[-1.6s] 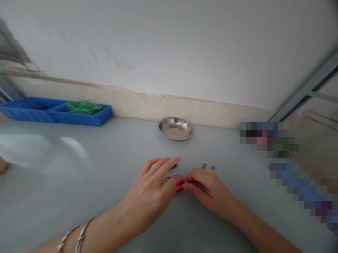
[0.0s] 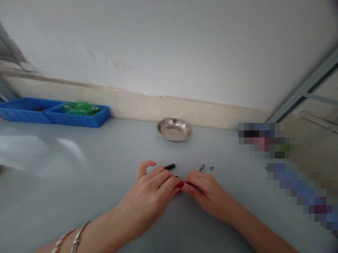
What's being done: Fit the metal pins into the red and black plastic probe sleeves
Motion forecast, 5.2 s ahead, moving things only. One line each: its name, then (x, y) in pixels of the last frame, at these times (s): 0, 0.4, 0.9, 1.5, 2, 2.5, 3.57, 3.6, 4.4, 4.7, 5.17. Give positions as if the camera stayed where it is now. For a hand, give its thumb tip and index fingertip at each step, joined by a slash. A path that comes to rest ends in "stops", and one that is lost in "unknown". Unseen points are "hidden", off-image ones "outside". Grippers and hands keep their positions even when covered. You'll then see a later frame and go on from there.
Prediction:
left hand: (179, 185)/(179, 191) (178, 187)/(180, 191) (179, 185)/(178, 189) (177, 186)/(180, 190) (176, 186)/(180, 191) (176, 184)/(180, 190) (178, 184)/(174, 185) (177, 184)/(173, 185) (175, 183)/(175, 183) stops
right hand: (181, 188)/(185, 196) (182, 186)/(182, 188) (182, 190)/(182, 189) (185, 186)/(182, 190) (183, 186)/(185, 187) (185, 187)/(183, 188) (184, 187)/(183, 187) (184, 186)/(183, 187) (184, 186)/(186, 190) (184, 188)/(184, 187) (185, 187)/(184, 186)

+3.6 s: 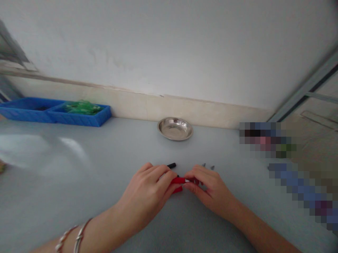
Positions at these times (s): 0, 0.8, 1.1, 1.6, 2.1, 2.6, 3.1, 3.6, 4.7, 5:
red plastic probe sleeve: (178, 181) (179, 181) (178, 181) (178, 180) (178, 181) (178, 182) (178, 181) (180, 177) (162, 162) (162, 162)
small metal pin: (187, 181) (188, 180) (188, 181) (188, 180) (187, 180) (187, 181) (187, 179) (190, 175) (169, 160) (169, 161)
left hand: (178, 183)/(174, 184) (176, 181)/(176, 181) (175, 181)/(175, 181) (175, 181)/(174, 180) (178, 183)/(175, 183) (175, 181)/(173, 184) (177, 182)/(173, 185) (176, 182)/(177, 183) (162, 162)/(161, 160) (160, 162)/(161, 163)
right hand: (184, 185)/(183, 185) (185, 184)/(187, 189) (185, 186)/(184, 185) (185, 185)/(185, 184) (186, 184)/(187, 190) (184, 185)/(188, 193) (185, 183)/(183, 186) (188, 177)/(184, 178) (203, 164)/(200, 163) (201, 169)/(198, 166)

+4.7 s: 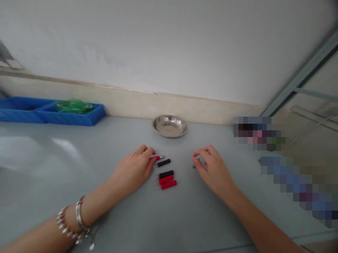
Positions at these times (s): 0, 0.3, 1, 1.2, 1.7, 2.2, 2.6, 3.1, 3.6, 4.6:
small metal pin: (162, 157) (162, 157) (162, 158) (162, 158) (163, 159) (166, 163) (165, 161) (165, 161) hidden hidden
red plastic probe sleeve: (169, 185) (169, 185) (169, 185) (169, 185) (169, 185) (169, 185) (169, 184) (170, 189) (171, 177) (170, 174)
small metal pin: (195, 159) (195, 159) (194, 163) (193, 164) (194, 164) (194, 163) (189, 162) (186, 162) (183, 166) (180, 170)
left hand: (156, 158)/(155, 156) (153, 159)/(155, 160) (154, 160)/(155, 162) (154, 160)/(155, 162) (154, 161)/(156, 162) (159, 165)/(162, 165) (169, 192)/(172, 189) (169, 197)/(169, 190) (170, 179)/(168, 180) (169, 178)/(169, 178)
right hand: (195, 158)/(193, 158) (193, 164)/(191, 162) (194, 167)/(191, 164) (194, 167)/(190, 165) (194, 166)/(191, 165) (192, 165)/(191, 165) (189, 163)/(188, 164) (187, 164)/(186, 166) (183, 170)/(181, 168) (179, 177)/(177, 174)

